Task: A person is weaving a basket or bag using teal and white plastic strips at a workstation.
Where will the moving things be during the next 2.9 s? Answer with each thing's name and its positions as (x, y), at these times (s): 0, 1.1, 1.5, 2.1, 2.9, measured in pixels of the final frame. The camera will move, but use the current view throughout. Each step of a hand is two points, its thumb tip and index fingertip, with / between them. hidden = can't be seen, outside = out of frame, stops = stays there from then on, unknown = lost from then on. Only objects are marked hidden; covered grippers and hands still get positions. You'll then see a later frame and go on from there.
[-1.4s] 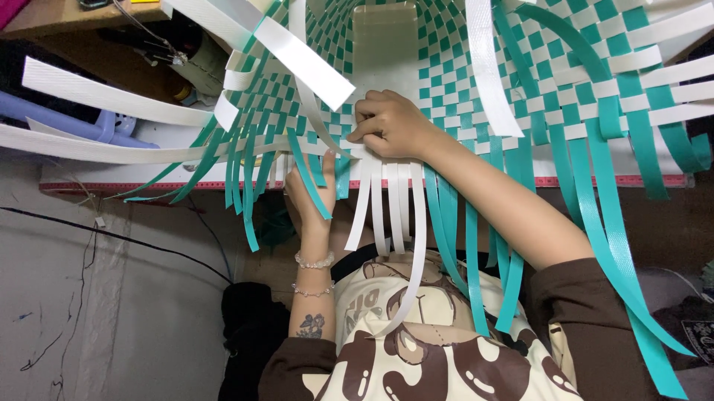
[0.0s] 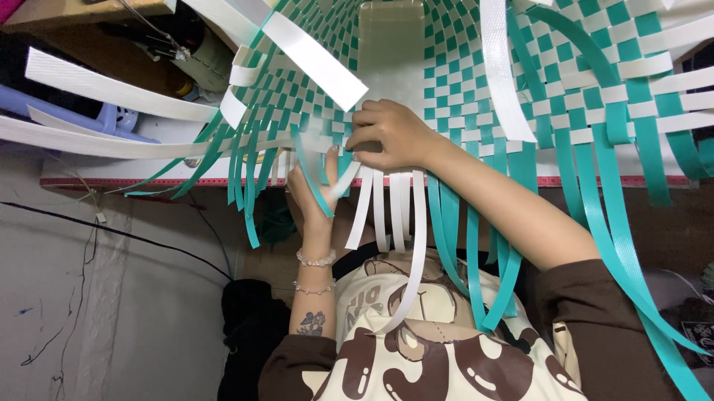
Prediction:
long white plastic strip: (338, 187) (344, 245) (346, 249) (348, 244) (337, 85)
right hand: (351, 154)/(351, 147) (347, 169)/(347, 132) (347, 175)/(347, 134) (355, 178)/(357, 141) (357, 182)/(360, 144)

